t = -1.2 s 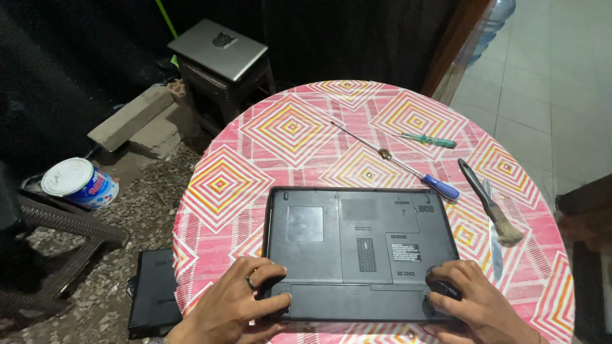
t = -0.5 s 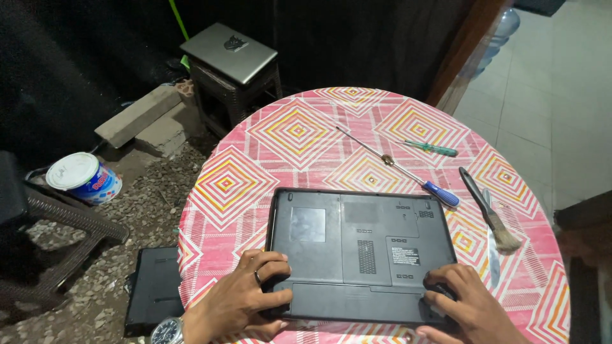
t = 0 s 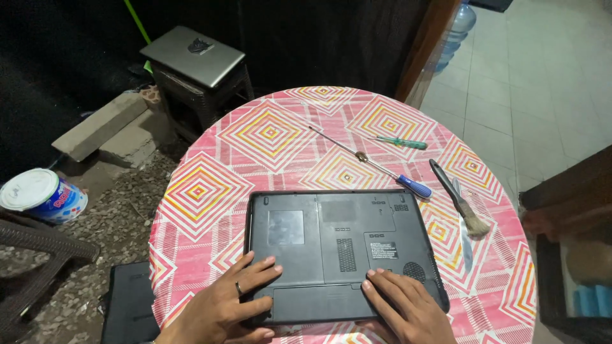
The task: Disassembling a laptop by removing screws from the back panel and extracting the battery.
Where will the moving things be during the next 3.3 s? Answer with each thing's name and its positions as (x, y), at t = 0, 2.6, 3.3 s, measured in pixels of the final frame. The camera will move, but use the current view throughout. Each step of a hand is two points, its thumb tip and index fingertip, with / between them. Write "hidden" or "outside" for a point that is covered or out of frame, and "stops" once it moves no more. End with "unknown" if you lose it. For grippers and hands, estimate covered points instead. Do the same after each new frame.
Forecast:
black laptop battery: (335, 302) (305, 297) (293, 300)
left hand: (272, 333)/(264, 310) (266, 303)/(275, 273) (272, 314)/(269, 311)
right hand: (360, 321)/(364, 284) (331, 291)/(332, 298) (327, 288)/(319, 293)

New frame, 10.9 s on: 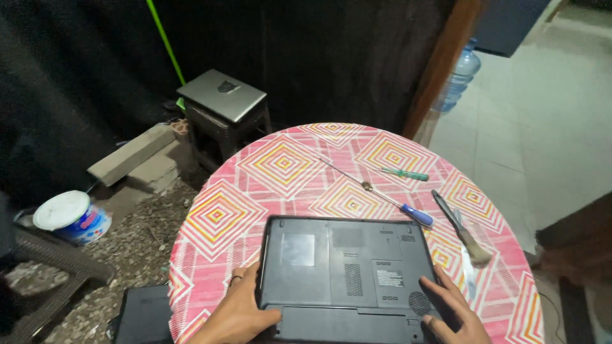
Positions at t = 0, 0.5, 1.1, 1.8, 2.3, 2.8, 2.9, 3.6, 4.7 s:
black laptop battery: (344, 325) (344, 325) (344, 325) (336, 327) (340, 327) (339, 325) (340, 327) (338, 335) (345, 343)
left hand: (275, 313)/(273, 260) (284, 318)/(260, 259) (285, 320)/(257, 260) (280, 316)/(256, 263) (284, 316)/(255, 262) (283, 315)/(257, 260) (284, 315)/(263, 258) (277, 316)/(259, 256) outside/(294, 331)
right hand: (428, 319)/(422, 281) (411, 322)/(415, 279) (412, 325)/(411, 275) outside/(342, 314) outside/(334, 311) (307, 341)/(306, 308) (315, 331)/(307, 312) (327, 339)/(331, 313) outside/(395, 327)

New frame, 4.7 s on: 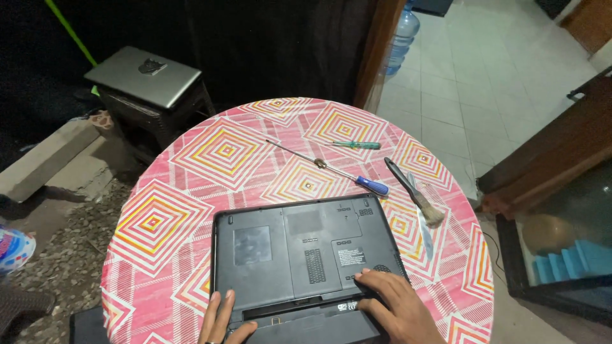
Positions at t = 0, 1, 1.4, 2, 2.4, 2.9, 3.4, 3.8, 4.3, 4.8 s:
black laptop battery: (314, 332) hidden hidden (316, 300) (297, 200) (283, 184) stops
right hand: (352, 338)/(360, 306) (364, 302)/(364, 276) (366, 311)/(363, 279) (369, 309)/(376, 269) (333, 213)/(340, 187) (328, 182)/(329, 161) (356, 205)/(356, 190) (380, 194)/(382, 180) (376, 194)/(379, 184) (384, 189)/(383, 175)

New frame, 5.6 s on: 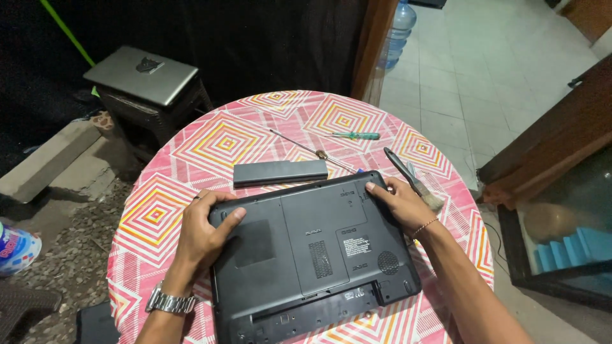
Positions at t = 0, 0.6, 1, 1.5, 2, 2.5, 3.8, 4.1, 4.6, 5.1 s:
long blue-handled screwdriver: (334, 161) (334, 161) (334, 161) (333, 160) (398, 176) (369, 138) (412, 142) (409, 144) (386, 153) (382, 155)
left hand: (245, 211)/(235, 199) (239, 211)/(230, 197) (245, 216)/(232, 210) (240, 214)/(237, 214) (312, 201)/(313, 171) (332, 191)/(331, 204) (309, 203)/(308, 208) (309, 203)/(307, 210) (309, 204)/(300, 217) (313, 196)/(315, 192)
right hand: (366, 183)/(372, 190) (362, 192)/(371, 194) (360, 197)/(368, 205) (371, 179)/(379, 177) (494, 136)/(457, 141) (347, 188)/(335, 182) (368, 184)/(363, 190) (366, 185)/(359, 191) (349, 202)/(352, 193) (348, 204)/(348, 203)

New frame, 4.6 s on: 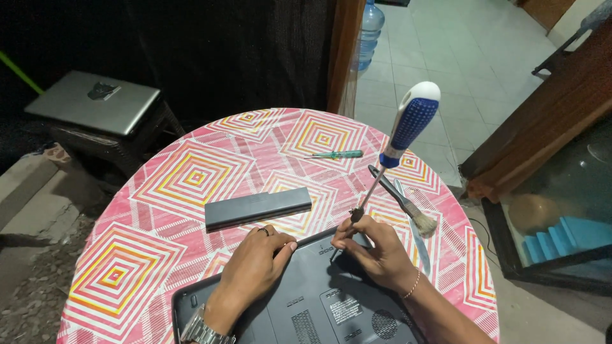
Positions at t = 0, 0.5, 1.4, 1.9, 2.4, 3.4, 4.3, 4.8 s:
long blue-handled screwdriver: (375, 184) (370, 188) (378, 200) (343, 191) (360, 193) (373, 174) (360, 176) (355, 186)
left hand: (294, 243)/(286, 258) (298, 238)/(299, 230) (409, 183)/(431, 121) (402, 175)/(372, 87) (399, 142)/(427, 78) (421, 152)/(451, 87) (397, 136)/(425, 71) (396, 148)/(396, 85)
right hand: (339, 243)/(341, 234) (338, 247)/(338, 245) (336, 250)/(333, 256) (330, 250)/(332, 252) (339, 250)/(337, 249) (331, 251)/(332, 251) (332, 249)/(327, 248) (328, 253)/(330, 246)

